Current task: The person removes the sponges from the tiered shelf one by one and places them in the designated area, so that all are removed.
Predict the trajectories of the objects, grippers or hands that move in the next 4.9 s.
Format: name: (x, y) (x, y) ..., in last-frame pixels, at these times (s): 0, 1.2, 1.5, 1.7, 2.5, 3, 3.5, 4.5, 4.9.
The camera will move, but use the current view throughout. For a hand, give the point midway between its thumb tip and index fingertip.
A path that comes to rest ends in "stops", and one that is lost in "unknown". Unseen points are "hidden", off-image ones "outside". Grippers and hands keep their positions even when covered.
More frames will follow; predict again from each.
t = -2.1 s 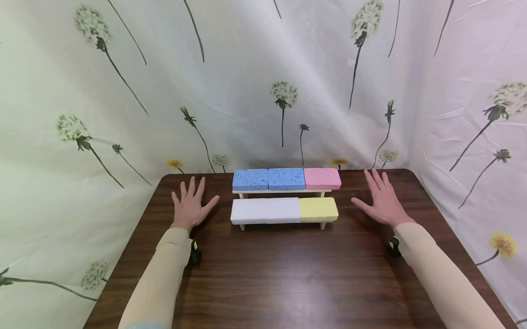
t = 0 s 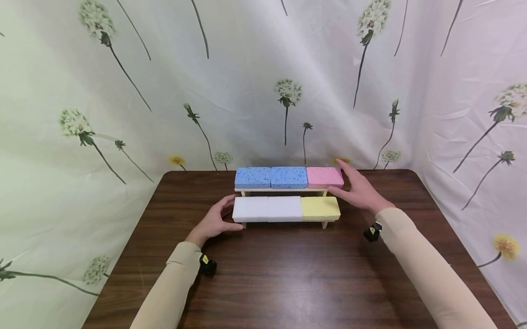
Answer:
pink sponge: (324, 176) (325, 176) (326, 176) (327, 176) (336, 177) (344, 178) (351, 177) (361, 185) (359, 190)

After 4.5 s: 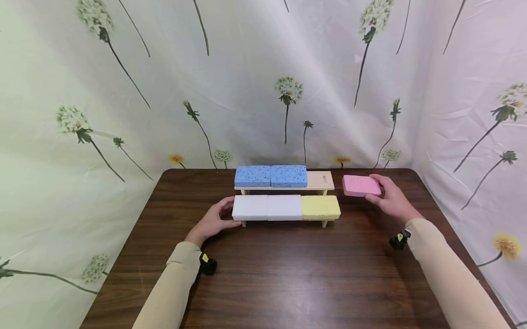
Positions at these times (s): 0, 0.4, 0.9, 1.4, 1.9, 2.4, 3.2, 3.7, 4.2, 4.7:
pink sponge: (361, 185) (363, 188) (360, 195) (358, 199) (356, 200) stops
right hand: (358, 186) (356, 189) (351, 196) (348, 198) (347, 199) (346, 200) (346, 199) (348, 197) (347, 190) (337, 182)

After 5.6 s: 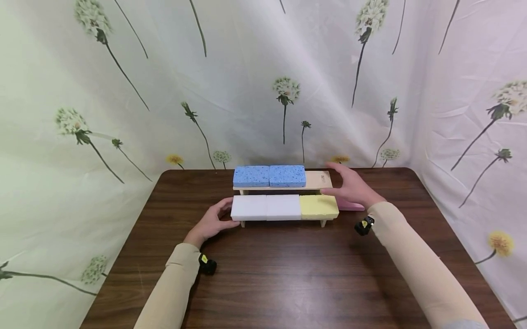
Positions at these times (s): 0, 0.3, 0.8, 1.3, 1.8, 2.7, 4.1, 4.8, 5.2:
blue sponge: (287, 175) (287, 175) (287, 175) (287, 175) (287, 175) (289, 175) (302, 174) (312, 176) (316, 176)

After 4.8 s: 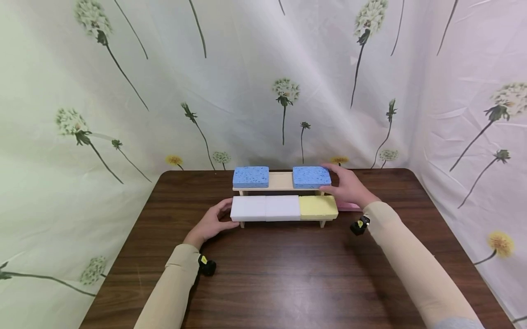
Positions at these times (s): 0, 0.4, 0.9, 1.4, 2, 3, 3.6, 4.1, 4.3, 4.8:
blue sponge: (311, 176) (315, 176) (321, 178) (327, 177) (336, 178) (351, 179) (361, 183) (368, 185) (370, 187) (377, 190)
right hand: (309, 176) (314, 177) (320, 178) (326, 177) (335, 178) (351, 180) (359, 183) (367, 185) (369, 186) (374, 189)

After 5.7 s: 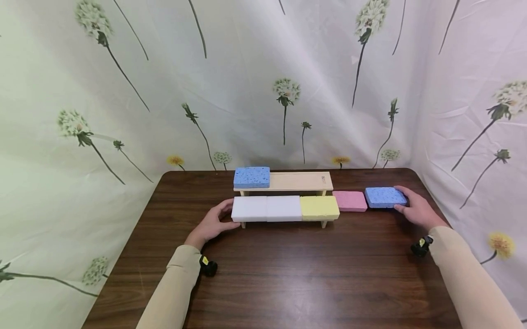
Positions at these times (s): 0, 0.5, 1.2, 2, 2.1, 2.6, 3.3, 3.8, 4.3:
right hand: (383, 196) (383, 199) (383, 202) (384, 201) (383, 200) (381, 198) (362, 183) (341, 176) (321, 174)

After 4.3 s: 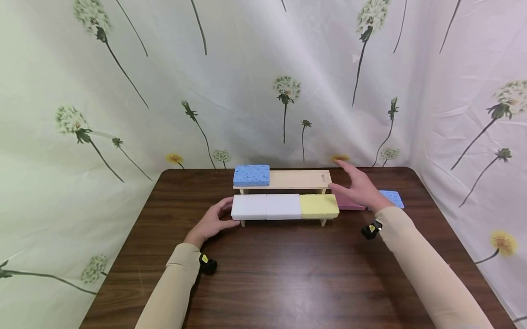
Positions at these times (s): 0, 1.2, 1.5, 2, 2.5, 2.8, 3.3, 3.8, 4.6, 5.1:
right hand: (321, 173) (287, 172) (280, 173) (271, 173) (262, 173) (258, 173) (255, 174) stops

